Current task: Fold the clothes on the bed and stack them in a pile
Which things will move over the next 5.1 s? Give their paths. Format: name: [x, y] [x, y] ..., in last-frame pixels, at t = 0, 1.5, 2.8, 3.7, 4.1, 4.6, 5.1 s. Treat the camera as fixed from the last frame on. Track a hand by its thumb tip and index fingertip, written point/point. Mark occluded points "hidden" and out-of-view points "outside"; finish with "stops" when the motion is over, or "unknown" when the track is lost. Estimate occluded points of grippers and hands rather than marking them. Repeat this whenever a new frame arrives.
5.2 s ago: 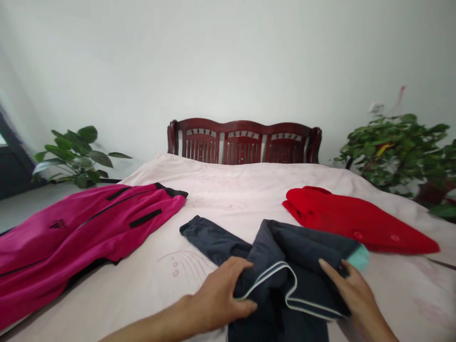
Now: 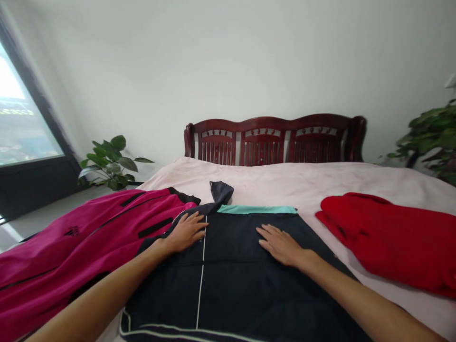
navy jacket with white stripes: [235, 276] [237, 275] [241, 281] [240, 285] [241, 282] [242, 285] [245, 286]
left hand: [203, 228]/[206, 220] [182, 239]/[193, 235] [205, 228]/[202, 233] [188, 255]/[185, 260] [189, 256]/[178, 265] [189, 243]/[187, 254] [193, 242]/[192, 240]
right hand: [263, 240]/[259, 228] [271, 212]/[268, 213] [260, 238]/[252, 233] [263, 243]/[262, 245] [270, 204]/[270, 203] [304, 232]/[306, 232] [314, 231]/[312, 223]

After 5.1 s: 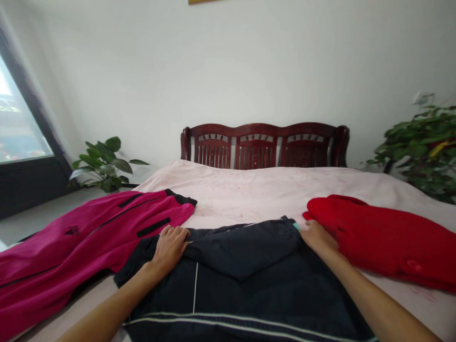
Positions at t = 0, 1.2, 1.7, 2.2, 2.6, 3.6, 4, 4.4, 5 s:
navy jacket with white stripes: [239, 278] [239, 291] [239, 294] [235, 278] [231, 271] [233, 272] [234, 273] [241, 271] [238, 276]
left hand: [191, 239]/[190, 238] [199, 324]/[208, 323] [184, 294]/[191, 289] [169, 286]/[178, 272] [168, 281]/[175, 277] [137, 310]/[153, 315] [191, 247]/[188, 237] [189, 234]/[190, 223] [177, 289]/[171, 295]
right hand: [300, 228]/[299, 221] outside/[339, 319] outside/[334, 320] [358, 301]/[347, 301] [318, 256]/[301, 243] [350, 303]/[315, 273] [252, 289]/[242, 261] [246, 327]/[233, 290] [229, 256]/[240, 259]

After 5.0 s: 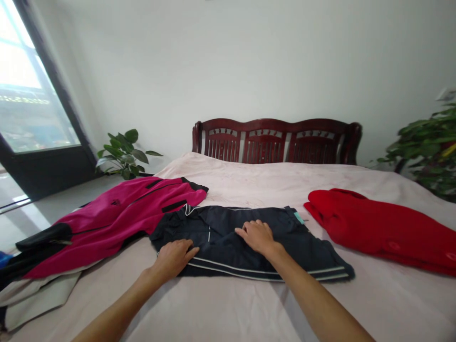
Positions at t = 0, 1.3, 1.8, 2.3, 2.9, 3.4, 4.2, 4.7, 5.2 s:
navy jacket with white stripes: [244, 244] [238, 243] [244, 246] [256, 261] [252, 256] [216, 253] [214, 251] [226, 253] [240, 249]
left hand: [197, 248]/[192, 254] [180, 252]/[176, 255] [169, 257]/[169, 244] [204, 261]/[219, 246] [294, 253]/[283, 237] [223, 221]/[241, 229] [237, 241]/[232, 227] [252, 244]/[248, 229] unknown
right hand: [237, 229]/[245, 234] [310, 240]/[315, 236] [314, 248]/[315, 251] [335, 264]/[333, 265] [325, 244]/[315, 247] [230, 221]/[223, 229] [273, 237]/[266, 226] unknown

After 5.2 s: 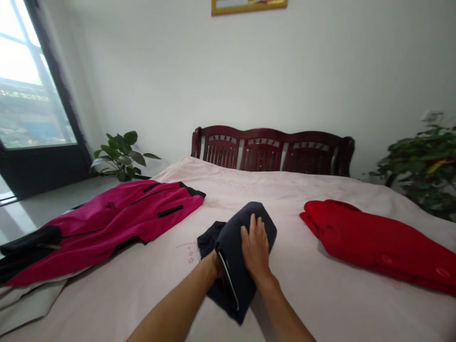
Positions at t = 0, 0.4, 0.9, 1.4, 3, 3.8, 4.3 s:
navy jacket with white stripes: [237, 258] [229, 258] [228, 256] [228, 256] hidden [391, 235] [391, 235]
right hand: [243, 227]/[253, 215] [232, 231]/[233, 221] [234, 226]/[237, 217] [251, 235]/[254, 235] unknown

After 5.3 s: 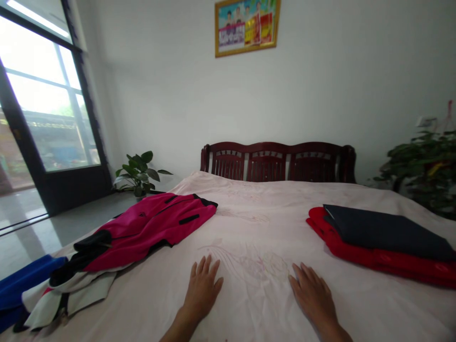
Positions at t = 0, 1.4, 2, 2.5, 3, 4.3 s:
pink vest with black trim: [146, 226] [146, 226] [147, 225] [174, 215] [245, 244] [251, 270]
left hand: [219, 278]/[219, 261] [206, 278]/[209, 263] [106, 254]/[113, 247] [174, 207]/[176, 213] [249, 235]/[254, 220] [280, 241]/[279, 229]
right hand: [294, 277]/[294, 265] [294, 278]/[293, 266] [295, 279]/[293, 266] [293, 277]/[294, 266] [317, 266]/[306, 258] [319, 266]/[325, 256]

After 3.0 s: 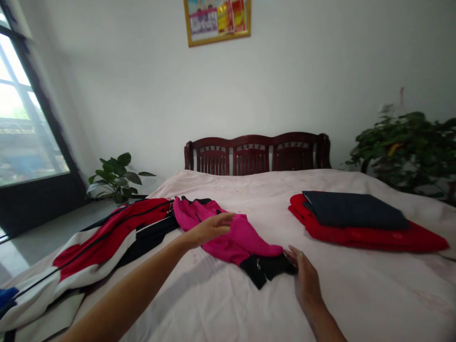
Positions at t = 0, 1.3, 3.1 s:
pink vest with black trim: [232, 239] [243, 260] [223, 192]
left hand: [228, 232]/[235, 215] [262, 233]/[262, 220] [158, 123]/[150, 119]
right hand: [298, 253]/[288, 245] [299, 252]/[305, 241] unknown

